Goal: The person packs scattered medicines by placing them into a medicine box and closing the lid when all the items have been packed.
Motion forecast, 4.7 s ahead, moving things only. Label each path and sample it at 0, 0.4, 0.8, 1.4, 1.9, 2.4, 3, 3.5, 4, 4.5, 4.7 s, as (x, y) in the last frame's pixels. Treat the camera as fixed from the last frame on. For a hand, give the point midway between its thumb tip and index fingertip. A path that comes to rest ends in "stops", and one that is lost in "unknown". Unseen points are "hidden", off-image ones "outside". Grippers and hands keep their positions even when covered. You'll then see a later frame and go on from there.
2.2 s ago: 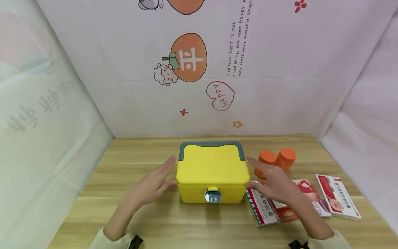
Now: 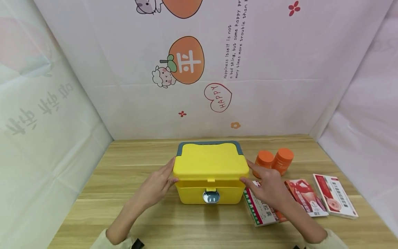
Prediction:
yellow medicine box lid: (211, 160) (211, 157) (211, 154) (211, 149) (210, 145) (210, 143) (210, 138) (210, 135) (209, 132) (208, 129) (209, 128)
left hand: (181, 168) (182, 163) (182, 159) (184, 152) (183, 151) (182, 149) (182, 143) (182, 135) (182, 129) (181, 127) (180, 126)
right hand: (246, 169) (246, 164) (247, 160) (247, 154) (247, 148) (246, 145) (246, 140) (245, 133) (244, 127) (243, 123) (242, 120)

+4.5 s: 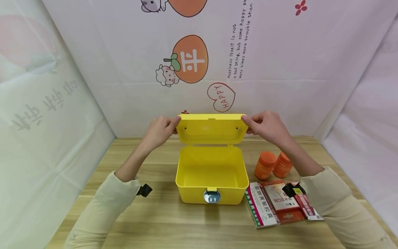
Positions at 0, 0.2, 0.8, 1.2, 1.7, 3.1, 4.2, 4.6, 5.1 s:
left hand: (184, 126) (183, 125) (183, 119) (185, 117) (185, 114) (185, 115) (189, 119) (189, 124) (188, 129)
right hand: (246, 123) (246, 120) (245, 115) (245, 114) (244, 112) (245, 115) (241, 119) (240, 121) (238, 125)

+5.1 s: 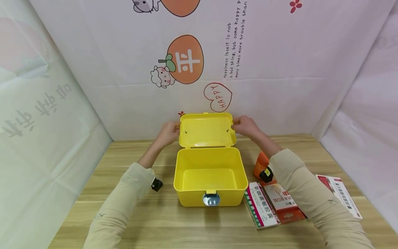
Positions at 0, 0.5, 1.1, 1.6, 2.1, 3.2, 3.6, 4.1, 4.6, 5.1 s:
yellow medicine box lid: (207, 130) (207, 134) (207, 137) stops
left hand: (185, 131) (185, 135) (184, 140) (188, 137) (188, 147) (186, 167) (184, 169) unknown
right hand: (235, 126) (238, 132) (238, 136) (240, 137) (240, 135) (258, 145) (264, 151) (266, 156) (265, 160) (266, 163)

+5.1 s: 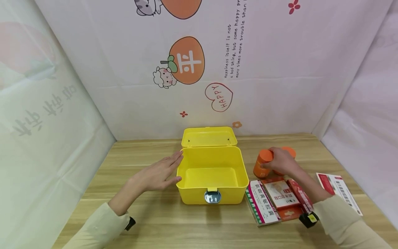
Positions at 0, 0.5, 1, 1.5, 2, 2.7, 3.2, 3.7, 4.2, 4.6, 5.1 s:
orange medicine bottle: (263, 163) (262, 161) (263, 159) (263, 158) (262, 156) (263, 154) (260, 153) (252, 153) (242, 153) (237, 154) (229, 157)
right hand: (267, 162) (266, 158) (266, 156) (267, 156) (265, 155) (266, 152) (263, 151) (256, 152) (245, 151) (240, 152) (232, 155)

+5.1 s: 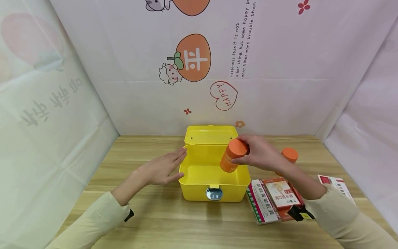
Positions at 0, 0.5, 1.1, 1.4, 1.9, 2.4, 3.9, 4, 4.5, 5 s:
orange medicine bottle: (233, 156) (226, 160) (218, 161) (213, 161) (207, 162) (204, 164) (193, 171) (192, 173) (190, 177) (188, 177)
right hand: (236, 154) (229, 159) (220, 161) (215, 161) (210, 162) (207, 163) (196, 172) (196, 174) (193, 179) (190, 180)

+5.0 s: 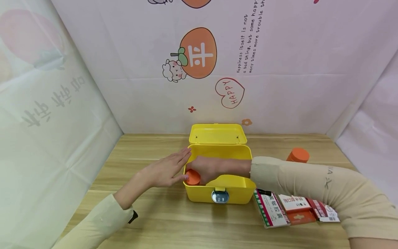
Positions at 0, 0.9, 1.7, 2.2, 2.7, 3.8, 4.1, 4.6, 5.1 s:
right hand: (195, 182) (205, 175) (225, 161) (238, 156) (252, 151) (284, 148) (291, 150) (297, 152) (298, 156)

